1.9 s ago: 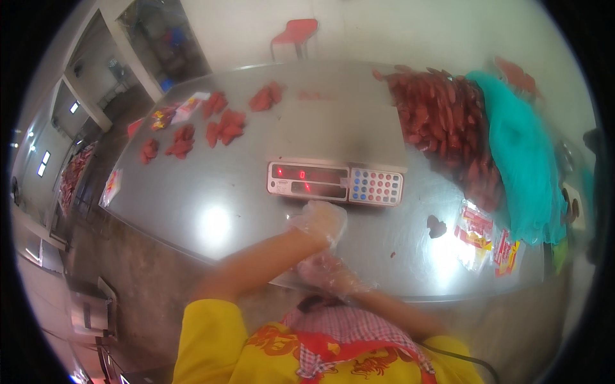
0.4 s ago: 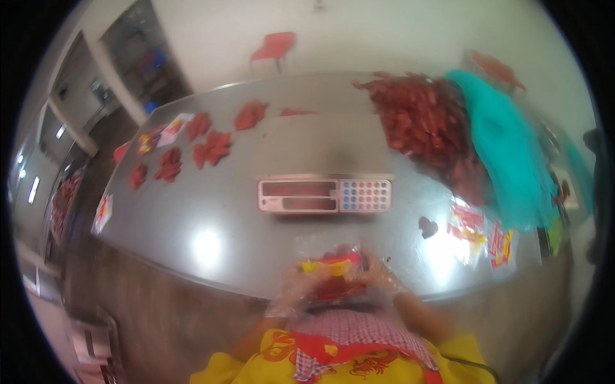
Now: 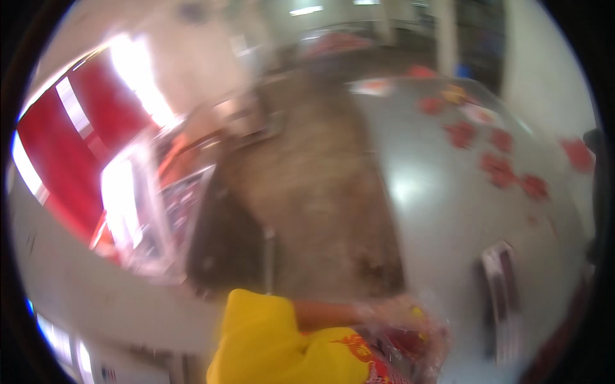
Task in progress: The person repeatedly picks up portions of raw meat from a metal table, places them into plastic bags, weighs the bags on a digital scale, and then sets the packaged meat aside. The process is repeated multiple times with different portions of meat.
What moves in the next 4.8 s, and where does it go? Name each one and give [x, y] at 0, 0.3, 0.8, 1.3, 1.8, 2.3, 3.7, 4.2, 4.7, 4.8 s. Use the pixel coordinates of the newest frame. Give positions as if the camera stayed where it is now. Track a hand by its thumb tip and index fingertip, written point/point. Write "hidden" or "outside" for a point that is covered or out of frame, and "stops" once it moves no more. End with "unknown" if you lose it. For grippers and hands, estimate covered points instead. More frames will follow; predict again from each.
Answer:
filled plastic bag of meat slices: [404, 338] [339, 313] [177, 207] hidden hidden hidden hidden hidden hidden hidden
left hand: [427, 327]/[432, 323] [323, 290]/[331, 291] [174, 203]/[177, 200] [307, 282]/[311, 280] [376, 367]/[376, 362] [430, 294]/[437, 290] [434, 260]/[436, 254] [438, 260]/[440, 253] stops
right hand: [433, 323]/[437, 319] [391, 289]/[393, 285] [322, 252]/[331, 251] [334, 246]/[365, 248] [428, 339]/[458, 341] [522, 331]/[545, 318] [532, 312]/[552, 300] [526, 299]/[539, 277] [534, 315]/[539, 304] [548, 305]/[552, 296]

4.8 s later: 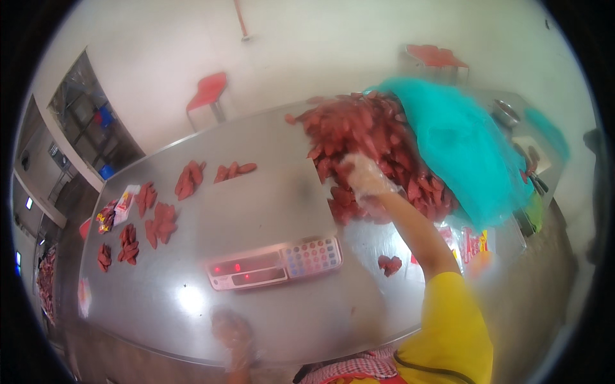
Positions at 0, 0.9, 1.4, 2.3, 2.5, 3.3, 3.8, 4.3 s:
left hand: [239, 318]/[232, 311] [237, 316]/[228, 310] [233, 315]/[228, 310] [237, 315]/[229, 309] [238, 314]/[231, 307] [254, 315]/[249, 311] stops
right hand: [347, 177]/[339, 169] [334, 207]/[328, 193] [325, 168]/[314, 163] [361, 194]/[356, 184] [323, 177]/[320, 160] [377, 212]/[377, 210] [350, 185]/[351, 180] [272, 166]/[273, 160]

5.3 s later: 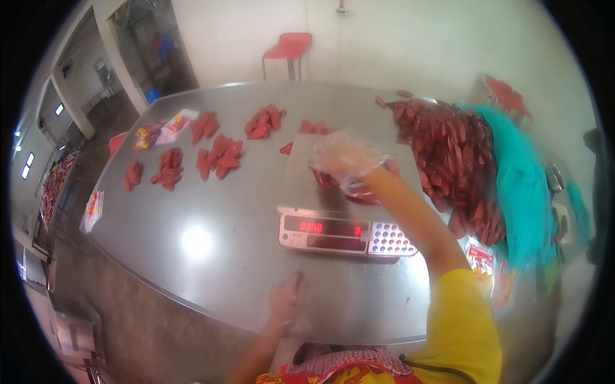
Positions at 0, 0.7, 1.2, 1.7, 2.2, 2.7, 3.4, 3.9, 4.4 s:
clear plastic bag with red and yellow label: [480, 265] [480, 265] [480, 265] [480, 265] [480, 265] [484, 264] [330, 296] [329, 293] [340, 296]
long red meat slice: [405, 202] [405, 202] [405, 202] [405, 202] [405, 202] [405, 202] [405, 202] [403, 208] [358, 312]
left hand: [304, 283]/[300, 277] [298, 281]/[295, 276] [302, 298]/[297, 293] [303, 321]/[296, 312] [298, 312]/[296, 319] [353, 325]/[352, 326] [264, 300]/[270, 296] [357, 309]/[353, 289] [351, 314]/[355, 296]
right hand: [322, 161]/[324, 157] [390, 273]/[385, 263] [428, 198]/[429, 198] [446, 171]/[449, 169] [486, 261]/[492, 253] [458, 268]/[467, 255] [326, 304]/[320, 285] [414, 217]/[414, 204] [358, 323]/[345, 308]

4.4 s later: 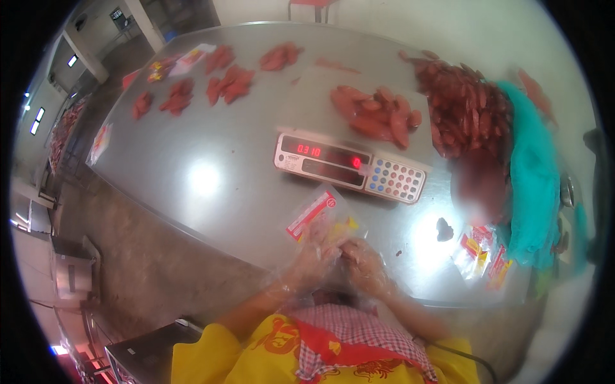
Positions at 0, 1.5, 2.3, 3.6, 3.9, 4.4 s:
clear plastic bag with red and yellow label: [325, 223] [312, 228] [311, 230] [316, 231] [316, 230] [311, 228]
wide red meat slice: [370, 128] [370, 128] [370, 128] [358, 245] [348, 235] hidden
left hand: [336, 252]/[344, 232] [319, 244]/[319, 226] [327, 235]/[327, 218] [343, 247]/[339, 222] [342, 246]/[340, 219] [326, 243]/[328, 223]
right hand: [342, 263]/[332, 244] [321, 243]/[319, 235] [349, 260]/[337, 247] [360, 241]/[361, 244] [340, 252]/[337, 241] [348, 136]/[355, 130]

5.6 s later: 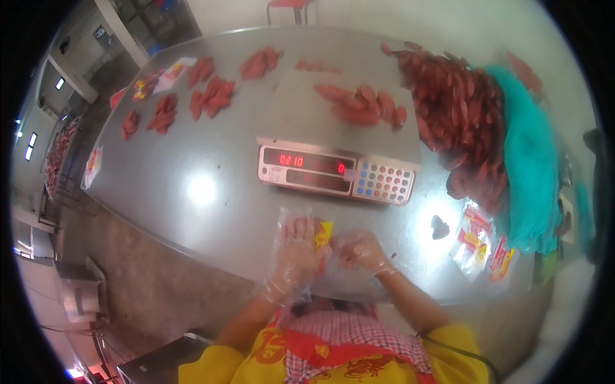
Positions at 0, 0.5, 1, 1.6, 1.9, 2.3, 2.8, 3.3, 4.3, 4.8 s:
small red meat piece: [400, 116] [400, 116] [400, 116] [400, 116] [400, 116] [400, 120] [351, 258] hidden hidden hidden
pointed red meat slice: [332, 93] [332, 93] [332, 93] [332, 93] [332, 93] [332, 93] [332, 93] [332, 93] [305, 99] [349, 242]
left hand: [325, 246]/[310, 220] [329, 257]/[315, 223] [339, 258]/[315, 226] [335, 251]/[321, 226] [338, 256]/[331, 231] [337, 255]/[317, 226] [336, 249]/[325, 228] [333, 255]/[328, 229] [341, 252]/[319, 225] [338, 257]/[339, 237]
right hand: [337, 247]/[340, 246] [358, 207]/[353, 195] [382, 93]/[385, 91] [363, 264]/[349, 244] [329, 254]/[317, 239] [391, 114]/[397, 112] [349, 264]/[341, 250] [324, 256]/[320, 240] [315, 106]/[318, 105] [339, 260]/[333, 248]

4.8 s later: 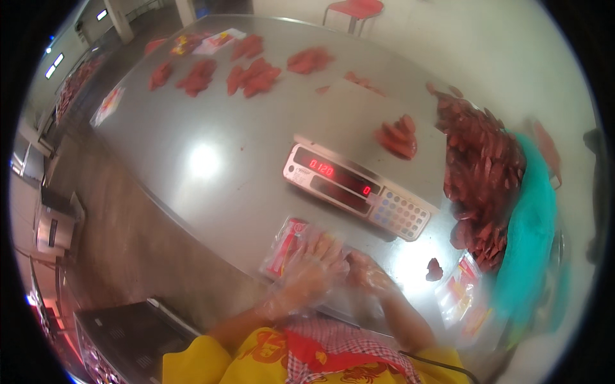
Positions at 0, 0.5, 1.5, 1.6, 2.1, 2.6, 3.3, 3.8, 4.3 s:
slim red meat slice: hidden hidden [411, 140] [411, 140] [411, 140] [411, 140] [411, 140] [407, 143] [352, 279]
left hand: [338, 272]/[344, 254] [338, 266]/[329, 233] [339, 278]/[340, 258] [343, 278]/[342, 255] [349, 273]/[327, 239] [338, 269]/[330, 242] [337, 284]/[338, 260] [338, 276]/[326, 245] [342, 274]/[333, 247]
right hand: [335, 275]/[331, 262] [380, 194]/[376, 186] [333, 274]/[322, 260] [318, 271]/[314, 259] [399, 116]/[402, 121] [414, 198]/[407, 196] [319, 275]/[319, 268] [400, 154]/[407, 148] [348, 288]/[339, 275]

